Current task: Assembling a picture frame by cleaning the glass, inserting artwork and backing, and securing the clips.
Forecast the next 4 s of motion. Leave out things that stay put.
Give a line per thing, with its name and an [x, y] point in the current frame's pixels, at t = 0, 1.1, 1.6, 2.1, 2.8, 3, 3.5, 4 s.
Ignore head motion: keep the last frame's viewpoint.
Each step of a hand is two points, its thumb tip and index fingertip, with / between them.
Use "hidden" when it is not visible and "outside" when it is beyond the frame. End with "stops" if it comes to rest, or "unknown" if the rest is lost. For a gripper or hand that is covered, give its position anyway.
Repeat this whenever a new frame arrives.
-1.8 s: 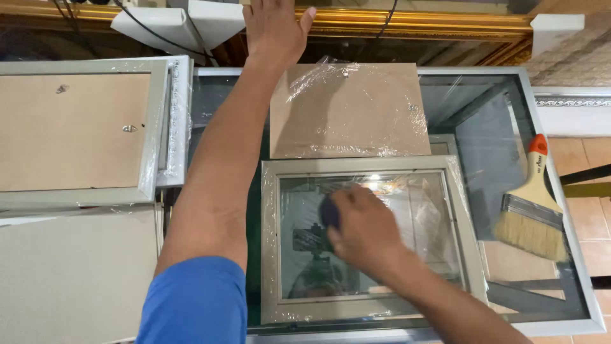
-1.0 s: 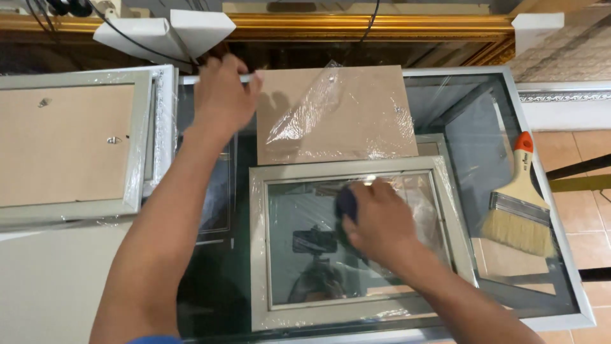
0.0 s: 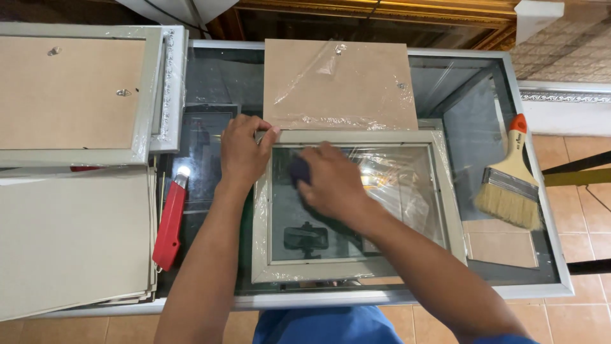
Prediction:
dark blue cleaning cloth: [300, 171] [361, 182] [403, 168] [283, 178] [405, 192] [320, 180] [381, 175] [401, 207]
right hand: [302, 186]/[304, 157] [362, 195]/[365, 166] [399, 178]/[403, 155] [285, 195]/[286, 169] [399, 204]/[403, 178] [321, 193]/[324, 166] [377, 185]/[382, 162] [392, 224]/[391, 196]

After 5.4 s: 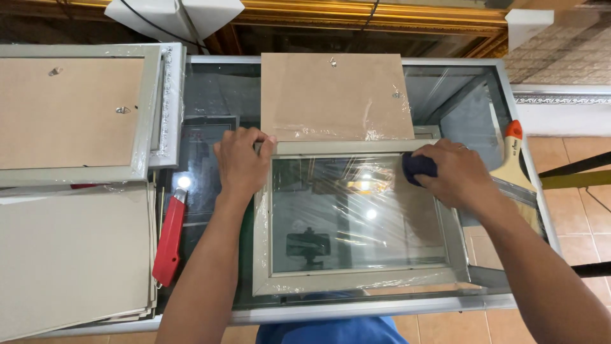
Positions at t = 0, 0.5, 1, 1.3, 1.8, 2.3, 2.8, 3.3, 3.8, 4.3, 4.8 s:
dark blue cleaning cloth: [418, 168] [434, 253] [282, 244] [427, 231] [299, 213] [312, 189] [423, 174] [276, 171] [280, 184] [304, 216] [329, 252]
right hand: [414, 180]/[412, 158] [446, 277]/[422, 242] [297, 268]/[285, 239] [430, 249]/[422, 220] [306, 230]/[295, 202] [314, 202]/[306, 177] [417, 184]/[420, 162] [281, 182]/[278, 158] [283, 195]/[279, 175] [309, 231]/[302, 209] [334, 264]/[324, 235]

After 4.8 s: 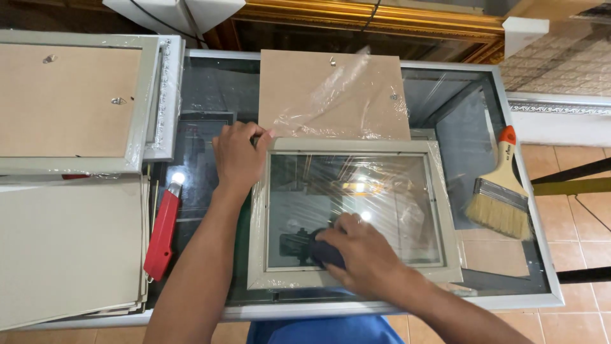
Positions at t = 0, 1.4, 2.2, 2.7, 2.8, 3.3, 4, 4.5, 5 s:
dark blue cleaning cloth: [326, 250] [366, 170] [418, 193] [300, 231] [360, 219] [286, 228] [273, 237] [370, 212] [407, 183]
right hand: [330, 263]/[320, 234] [365, 182]/[364, 163] [414, 205]/[415, 181] [308, 255]/[295, 223] [364, 239]/[357, 207] [297, 247]/[290, 214] [287, 259]/[269, 229] [369, 228]/[369, 198] [403, 192]/[411, 170]

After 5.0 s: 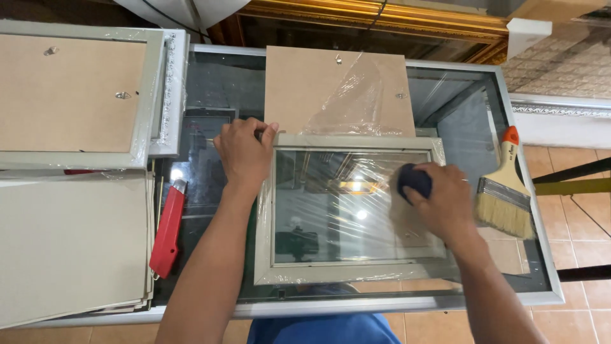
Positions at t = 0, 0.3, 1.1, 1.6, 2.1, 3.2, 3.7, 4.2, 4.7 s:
dark blue cleaning cloth: [413, 183] [301, 179] [310, 166] [423, 167] [370, 235] [305, 202] [316, 182] [415, 175] [464, 117]
left hand: [276, 125]/[265, 132] [275, 126]/[266, 134] [275, 128]/[266, 134] [288, 138]/[266, 136] [288, 137]/[265, 134] [288, 139]/[265, 134] [287, 138]/[265, 134] [280, 135]/[264, 135] [265, 124]/[258, 124]
right hand: [409, 191]/[417, 170] [303, 192]/[301, 165] [312, 179]/[310, 154] [416, 183]/[415, 160] [378, 260]/[361, 227] [307, 220]/[300, 189] [321, 197]/[318, 168] [409, 187]/[412, 162] [445, 114]/[489, 103]

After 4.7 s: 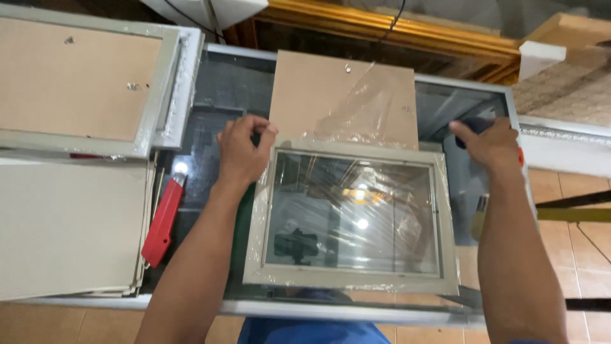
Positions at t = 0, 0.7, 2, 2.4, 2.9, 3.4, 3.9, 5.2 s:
wide paintbrush with orange-tipped handle: [487, 203] [535, 201] [441, 213] [402, 178] [348, 255] [296, 189] [325, 188] [401, 165]
left hand: [272, 125]/[266, 124] [268, 134]/[267, 132] [272, 134]/[271, 131] [272, 135]/[271, 131] [273, 136]/[272, 134] [267, 131]/[265, 123] [305, 158]/[325, 149] [402, 153]/[397, 145]
right hand: [455, 126]/[501, 119] [548, 190]/[559, 182] [436, 225]/[413, 202] [400, 187]/[386, 161] [359, 266]/[332, 249] [314, 196]/[284, 181] [325, 198]/[333, 176] [481, 132]/[441, 123]

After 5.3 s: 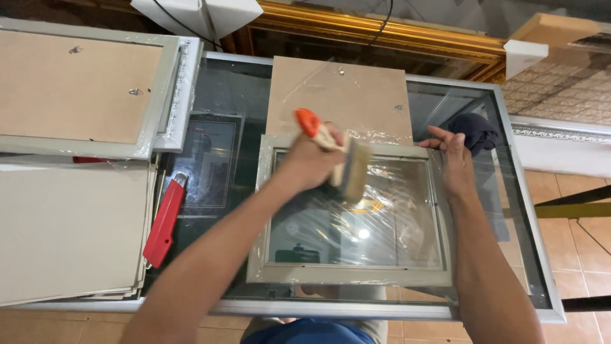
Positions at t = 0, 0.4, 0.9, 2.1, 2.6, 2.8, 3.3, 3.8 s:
wide paintbrush with orange-tipped handle: [339, 161] [311, 152] [336, 192] [267, 232] [325, 214] [322, 186] [350, 193] [369, 209]
left hand: [344, 157]/[337, 147] [319, 152]/[312, 146] [342, 191]/[340, 178] [277, 242]/[290, 222] [325, 215]/[341, 200] [329, 191]/[340, 181] [356, 198]/[368, 189] [374, 214]/[391, 204]
right hand: [463, 134]/[429, 129] [461, 132]/[427, 131] [468, 130]/[426, 131] [455, 131]/[430, 130] [449, 132]/[427, 132] [447, 133]/[426, 134] [446, 133]/[425, 133] [458, 132]/[426, 131]

